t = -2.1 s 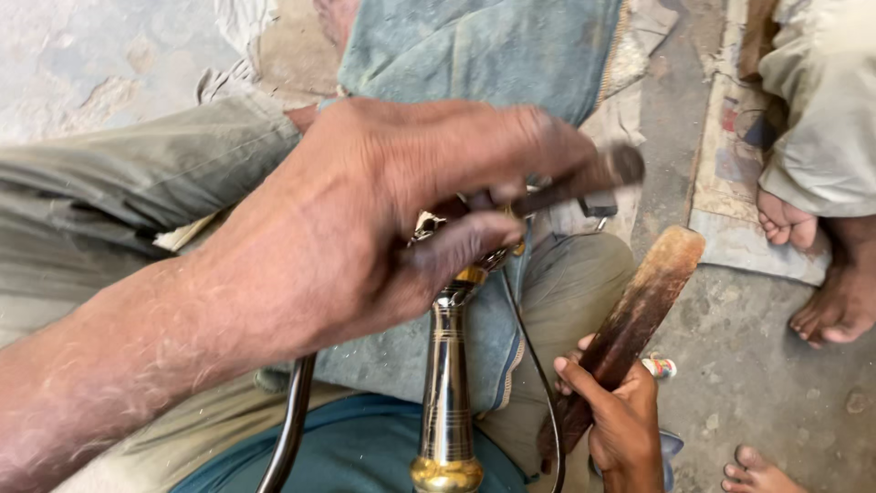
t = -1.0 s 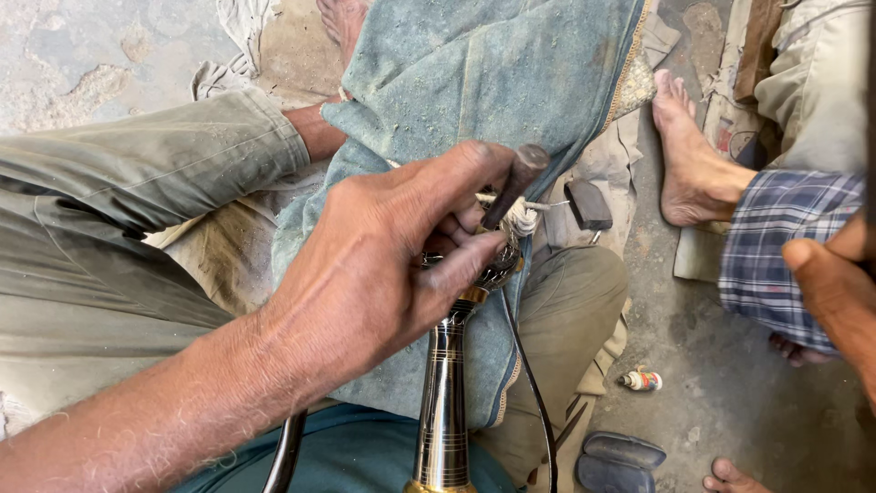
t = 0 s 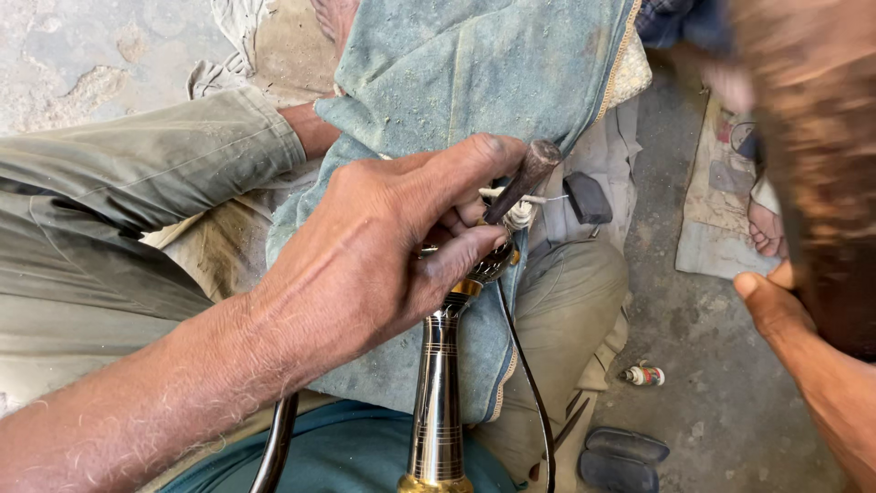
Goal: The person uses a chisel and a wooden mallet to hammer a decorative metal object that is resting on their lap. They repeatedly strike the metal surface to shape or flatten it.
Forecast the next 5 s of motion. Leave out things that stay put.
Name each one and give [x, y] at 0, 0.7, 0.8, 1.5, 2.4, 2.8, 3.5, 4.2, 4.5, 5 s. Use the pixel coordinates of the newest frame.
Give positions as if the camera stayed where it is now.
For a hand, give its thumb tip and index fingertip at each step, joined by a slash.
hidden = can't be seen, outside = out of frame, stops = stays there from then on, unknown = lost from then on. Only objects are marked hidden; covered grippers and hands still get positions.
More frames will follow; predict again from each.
steel chisel: [520, 186] [562, 219] [520, 199] [311, 282] [566, 293] [561, 288] [559, 283] [549, 284] [542, 280] [531, 284]
flat wooden mallet stick: [816, 171] [671, 272] [665, 271] [558, 356] [695, 396] [707, 352] [726, 322] [659, 289] [762, 300] [622, 291]
left hand: [490, 238]/[513, 166] [499, 247]/[552, 193] [502, 242]/[518, 186] [345, 331]/[326, 305] [502, 269]/[583, 257] [488, 273]/[573, 258] [478, 283]/[566, 251] [461, 285]/[547, 255] [467, 302]/[534, 257] [461, 309]/[529, 269]
right hand: [738, 291]/[758, 309] [686, 362]/[715, 319] [643, 364]/[671, 324] [535, 370]/[547, 340] [554, 401]/[586, 381] [605, 391]/[632, 362] [625, 378]/[651, 348] [635, 354]/[657, 331] [645, 356]/[670, 325] [645, 353]/[656, 312]

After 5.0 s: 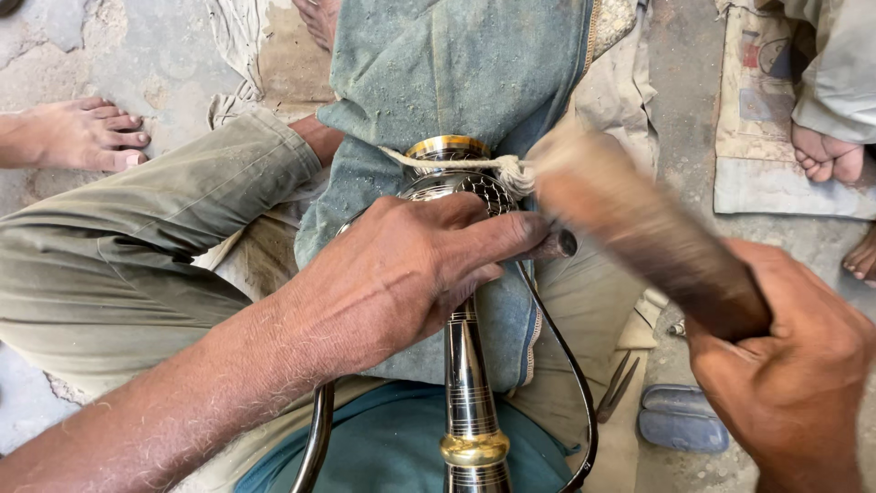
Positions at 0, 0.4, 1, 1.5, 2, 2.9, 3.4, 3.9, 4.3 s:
steel chisel: [547, 245] [545, 251] [543, 240] [528, 258] [457, 195] [588, 256] [590, 245] stops
flat wooden mallet stick: [650, 240] [707, 219] [664, 234] [830, 217] [755, 221] [690, 331] [640, 314] [643, 310] [672, 300]
left hand: [484, 280]/[544, 231] [486, 279]/[542, 228] [498, 274]/[550, 220] [490, 274]/[521, 239] [492, 218]/[497, 182] [536, 235]/[597, 228] [544, 220]/[591, 214] [535, 217]/[610, 204] [531, 217]/[613, 204]
right hand: [684, 299]/[688, 255] [681, 297]/[690, 252] [716, 313]/[714, 275] [690, 280]/[723, 236] [666, 299]/[685, 258] [587, 373]/[612, 358] [592, 362]/[611, 342] [599, 356]/[618, 333] [597, 352]/[619, 336]

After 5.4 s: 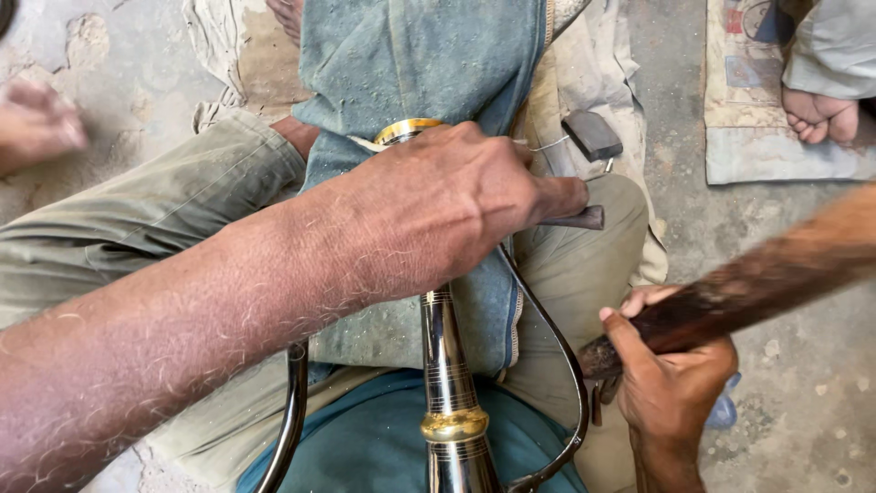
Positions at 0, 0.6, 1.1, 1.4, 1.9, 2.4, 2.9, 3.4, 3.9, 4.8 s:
steel chisel: [569, 219] [564, 217] [553, 205] [557, 209] [547, 202] [539, 197] [532, 198] [522, 207] [512, 198] [498, 202]
flat wooden mallet stick: [739, 290] [754, 248] [679, 236] [751, 218] [734, 204] [744, 198] [813, 226] [669, 223] [847, 237] [868, 206]
left hand: [514, 184]/[612, 175] [495, 184]/[582, 176] [481, 196]/[571, 176] [499, 200]/[574, 187] [497, 218]/[557, 174] [489, 223]/[547, 171] [481, 225]/[529, 181] [482, 233]/[518, 188] [484, 229]/[511, 181] [473, 231]/[498, 175]
right hand: [612, 314]/[641, 298] [630, 311]/[653, 289] [639, 302]/[662, 282] [648, 297]/[671, 283] [660, 286]/[693, 260] [682, 277]/[705, 250] [687, 280]/[709, 246] [687, 270]/[712, 230] [725, 282]/[754, 256] [739, 270]/[767, 232]

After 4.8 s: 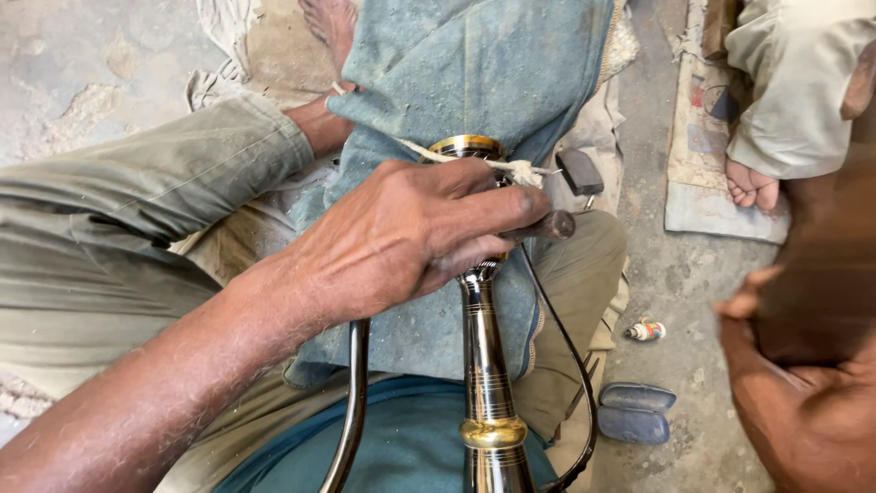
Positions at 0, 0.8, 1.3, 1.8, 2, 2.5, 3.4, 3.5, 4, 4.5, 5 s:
steel chisel: [542, 226] [526, 234] [521, 227] [519, 231] [521, 225] [523, 223] [520, 230] [521, 224] [513, 223] [271, 196] [245, 233]
flat wooden mallet stick: [824, 267] [676, 254] [846, 257] [841, 269] [836, 320] [853, 245] [696, 267] [866, 310] [732, 253] [568, 329] hidden
left hand: [513, 249]/[546, 202] [495, 258]/[516, 218] [494, 252]/[518, 208] [499, 254]/[503, 225] [498, 252]/[507, 217] [496, 250]/[513, 216] [486, 254]/[492, 227] [492, 251]/[497, 218] [486, 248]/[477, 221] [303, 211]/[286, 196] [276, 246]/[262, 236]
right hand: [718, 308]/[746, 278] [711, 322]/[741, 271] [730, 316]/[771, 286] [720, 314]/[745, 290] [733, 319]/[771, 283] [729, 312]/[773, 294] [734, 334]/[754, 289] [728, 321]/[771, 281] [714, 305]/[748, 275] [580, 347]/[594, 327] [556, 188]/[582, 172]

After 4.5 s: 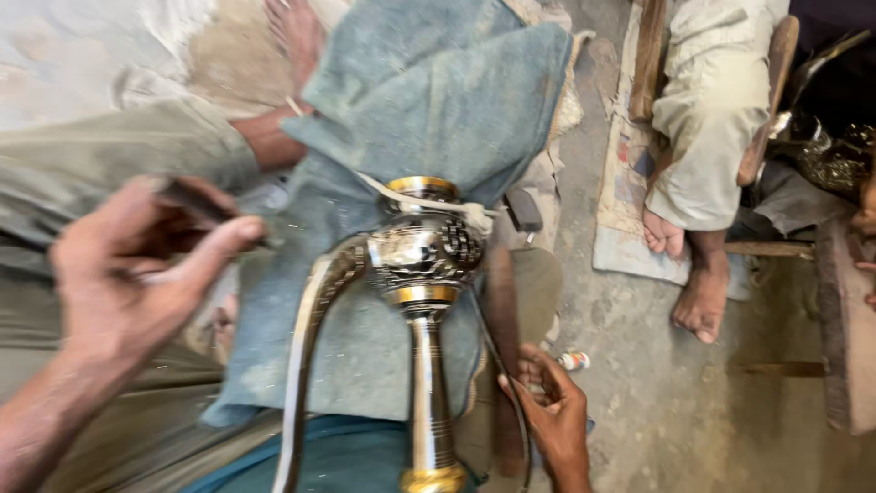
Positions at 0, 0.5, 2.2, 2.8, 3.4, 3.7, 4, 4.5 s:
steel chisel: [208, 211] [169, 244] [153, 207] [445, 172] hidden hidden hidden hidden
gray sharpening stone: [523, 210] [522, 209] [480, 128] stops
small white oil bottle: [574, 360] hidden [578, 347] [538, 143] [605, 285] [557, 361] [575, 363] [577, 362]
left hand: [245, 229]/[225, 212] [206, 261]/[190, 249] [157, 202]/[148, 195] [442, 198]/[460, 133] [479, 239]/[478, 158] [459, 228]/[454, 159] [493, 214]/[479, 136] [572, 281]/[556, 177]
right hand: [514, 374]/[527, 355] [500, 220]/[523, 207] [584, 319]/[583, 326] [530, 149]/[561, 117] [632, 272]/[622, 269] [552, 343]/[567, 336] [564, 360]/[587, 349] [598, 293]/[575, 275]

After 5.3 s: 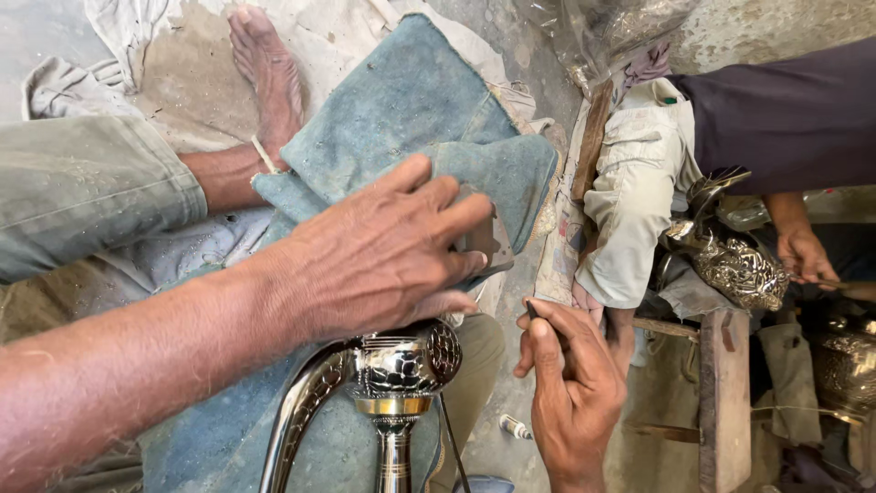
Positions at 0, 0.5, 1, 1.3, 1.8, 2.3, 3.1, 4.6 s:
steel chisel: [527, 319] [537, 291] [535, 277] [530, 278] [521, 274] [466, 241] [464, 236] [518, 277]
left hand: [488, 319]/[465, 258] [464, 267]/[505, 198] [471, 262]/[523, 193] [474, 259]/[526, 197] [477, 254]/[518, 192] [451, 255]/[493, 195] stops
right hand: [534, 327]/[534, 300] [515, 276]/[520, 251] [522, 274]/[523, 251] [523, 270]/[517, 247] [512, 255]/[507, 235] [479, 259]/[476, 232] [475, 252]/[474, 239] [492, 270]/[493, 251]

